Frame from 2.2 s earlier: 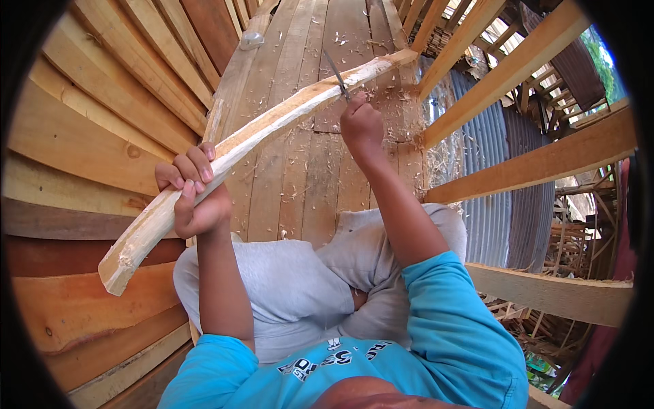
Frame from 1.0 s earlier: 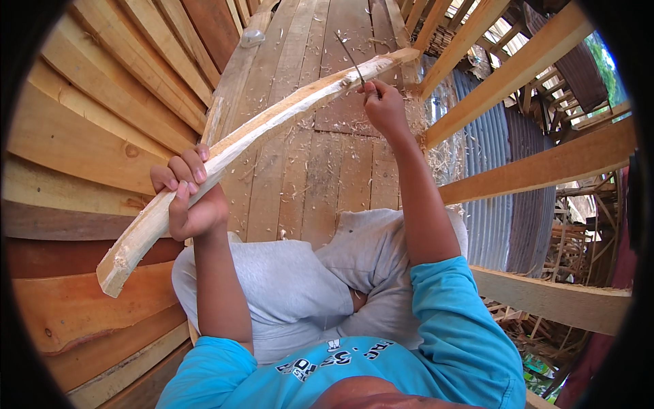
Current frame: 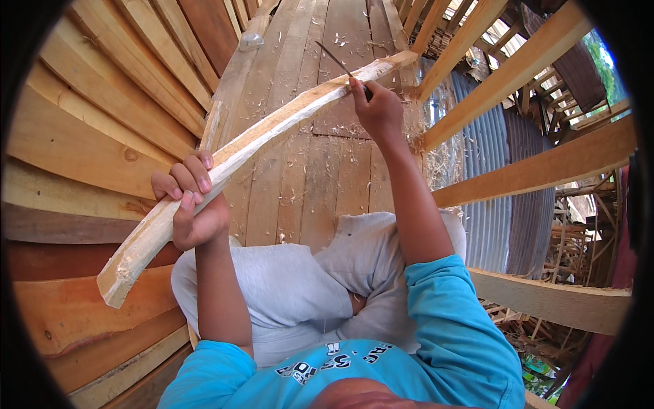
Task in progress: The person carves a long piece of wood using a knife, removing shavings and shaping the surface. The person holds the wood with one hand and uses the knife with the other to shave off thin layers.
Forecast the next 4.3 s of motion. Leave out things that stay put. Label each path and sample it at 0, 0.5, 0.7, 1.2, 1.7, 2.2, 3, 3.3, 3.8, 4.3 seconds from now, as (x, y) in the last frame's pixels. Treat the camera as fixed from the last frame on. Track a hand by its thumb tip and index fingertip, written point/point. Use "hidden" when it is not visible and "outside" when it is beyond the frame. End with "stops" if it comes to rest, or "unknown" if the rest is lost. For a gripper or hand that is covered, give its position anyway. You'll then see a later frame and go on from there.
long pale wooden stick: (260, 133) (258, 133) (257, 133) (258, 133) (262, 127) (262, 121) (252, 130) (250, 127) (248, 123) (258, 122)
knife with dark handle: (346, 71) (359, 74) (345, 78) (344, 76) (365, 91) (429, 81) (292, 106) (295, 108) (300, 97) (331, 86)
left hand: (190, 197)/(174, 195) (189, 196)/(175, 192) (191, 198)/(176, 193) (192, 197)/(177, 193) (188, 191)/(174, 188) (180, 187)/(170, 186) (174, 182)/(168, 184) (176, 187)/(166, 188) (177, 185)/(163, 181) (176, 184)/(169, 185)
right hand: (352, 82)/(362, 94) (365, 84)/(363, 97) (361, 87)/(360, 104) (350, 85)/(362, 116) (366, 87)/(377, 111) (422, 86)/(428, 84) (310, 108)/(317, 141) (314, 111)/(317, 140) (310, 119)/(316, 138) (352, 98)/(349, 116)

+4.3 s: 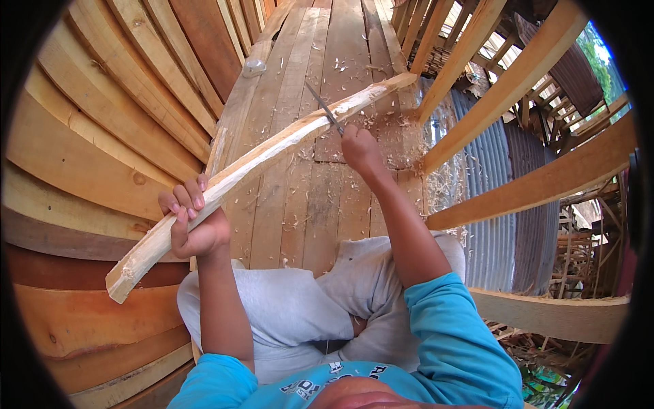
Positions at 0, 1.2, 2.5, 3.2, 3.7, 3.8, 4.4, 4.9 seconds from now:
long pale wooden stick: (259, 154) (264, 167) (290, 196) (276, 168) (276, 178) (275, 180) (272, 167) (293, 167)
knife with dark handle: (330, 115) (359, 109) (370, 136) (366, 124) (380, 116) (381, 111) (369, 116) (376, 127)
left hand: (183, 211)/(176, 212) (224, 220)/(210, 150) (267, 215)/(265, 183) (230, 196)/(253, 151) (219, 270)/(231, 229) (221, 269)/(238, 216) (227, 212)/(228, 199) (273, 192)/(264, 193)
right hand: (350, 126)/(348, 143) (333, 120)/(346, 139) (348, 141)/(356, 156) (350, 127)/(358, 141) (356, 115)/(372, 137) (357, 112)/(372, 134) (354, 119)/(356, 132) (361, 128)/(373, 144)

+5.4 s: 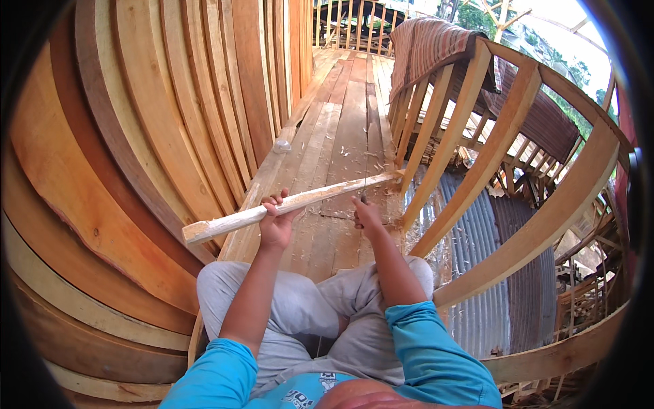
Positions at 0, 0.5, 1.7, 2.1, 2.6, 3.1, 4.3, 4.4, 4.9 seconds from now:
long pale wooden stick: (301, 199) (300, 197) (304, 195) (303, 191) (299, 188) (307, 186) (304, 186) (303, 185) (291, 191)
knife with dark handle: (364, 192) (365, 189) (360, 186) (342, 183) (338, 185) (350, 180) (349, 178) (347, 177) (412, 155)
left hand: (268, 205)/(275, 206) (263, 217)/(266, 211) (278, 207)/(270, 179) (271, 200)/(261, 200) (269, 194)/(258, 194) (284, 197)/(269, 196) (274, 209)/(264, 208) stops
right hand: (352, 197)/(360, 206) (357, 189)/(357, 202) (351, 187)/(353, 199) (347, 195)/(343, 205) (336, 196)/(334, 207) (341, 180)/(345, 197) (342, 178)/(342, 197) (340, 178)/(343, 197) (400, 146)/(392, 144)

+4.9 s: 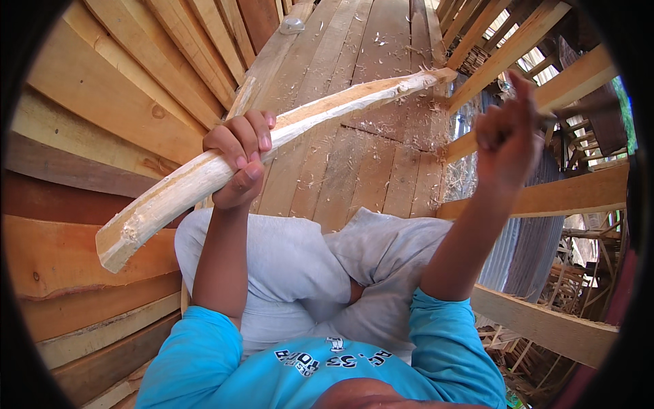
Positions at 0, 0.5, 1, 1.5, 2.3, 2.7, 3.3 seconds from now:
long pale wooden stick: (295, 122) (309, 114) (324, 108) (293, 111) (286, 114) (305, 114) (299, 117)
knife with dark handle: (542, 121) (551, 244) (541, 246) (476, 114) (370, 90) (405, 86) (394, 92)
left hand: (260, 170)/(236, 166) (253, 162)/(231, 161) (249, 161)/(227, 162) (239, 141)/(220, 145) (238, 143)/(220, 143) (254, 154)/(228, 152) (256, 174)/(229, 166)
right hand: (526, 91)/(511, 79) (587, 312)/(571, 302) (588, 311)/(568, 312) (490, 80)/(458, 82) (359, 92)/(357, 116) (369, 89)/(380, 112) (366, 99)/(374, 121)

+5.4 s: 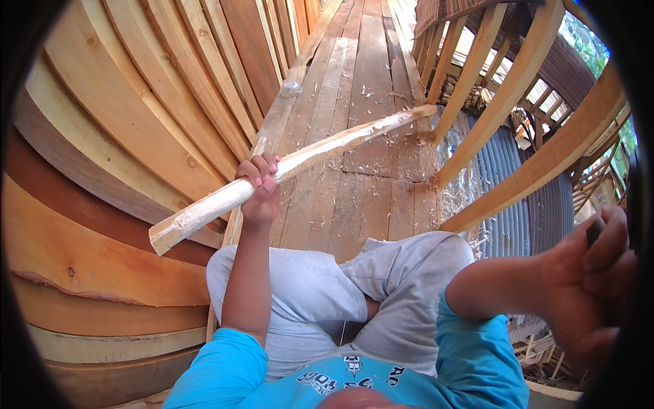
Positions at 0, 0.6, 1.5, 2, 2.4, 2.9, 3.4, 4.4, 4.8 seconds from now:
long pale wooden stick: (296, 162) (300, 159) (311, 163) (309, 155) stops
knife with dark handle: (596, 227) (392, 130) (398, 131) (368, 135) (353, 136) (365, 139) stops
left hand: (274, 186)/(259, 185) (279, 172)/(265, 176) (271, 217)/(264, 175) (256, 186)/(255, 195) (254, 187)/(251, 193) (252, 196)/(248, 198) (237, 208)/(229, 210) (249, 218)/(237, 220) (246, 223)/(232, 223)

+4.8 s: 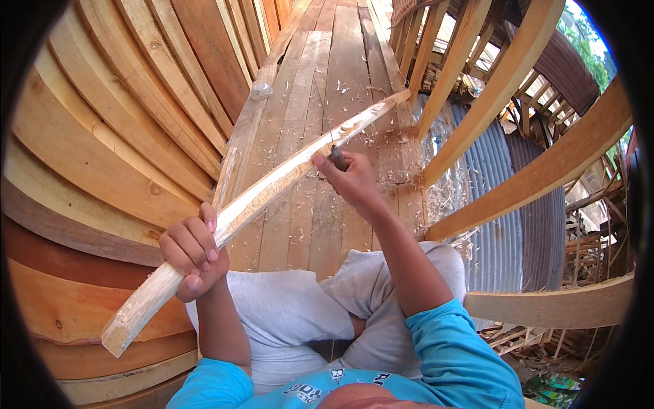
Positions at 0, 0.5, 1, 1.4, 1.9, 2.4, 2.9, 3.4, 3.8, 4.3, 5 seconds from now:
long pale wooden stick: (262, 191) (267, 183) (262, 188) (271, 183) (264, 182) (257, 181) (260, 186) (258, 189) (256, 185) (274, 188) (295, 186)
knife with dark handle: (333, 146) (342, 144) (336, 145) (341, 142) (310, 157) (306, 150) (282, 164) (279, 177) (280, 171) (334, 156) (397, 145)
left hand: (199, 277)/(190, 273) (215, 245)/(208, 242) (200, 255)/(195, 252) (216, 245)/(208, 242) (216, 237)/(209, 237) (206, 230)/(203, 232) (213, 238)/(208, 236) (213, 239)/(208, 238) (205, 232)/(203, 234) (228, 235)/(221, 234) (245, 241)/(238, 235)
right hand: (315, 158)/(328, 180) (324, 152)/(334, 175) (319, 155)/(336, 178) (323, 149)/(337, 170) (321, 169)/(321, 173) (311, 184)/(322, 182) (293, 181)/(308, 198) (309, 173)/(312, 194) (313, 165)/(318, 185) (351, 156)/(351, 173) (398, 151)/(388, 171)

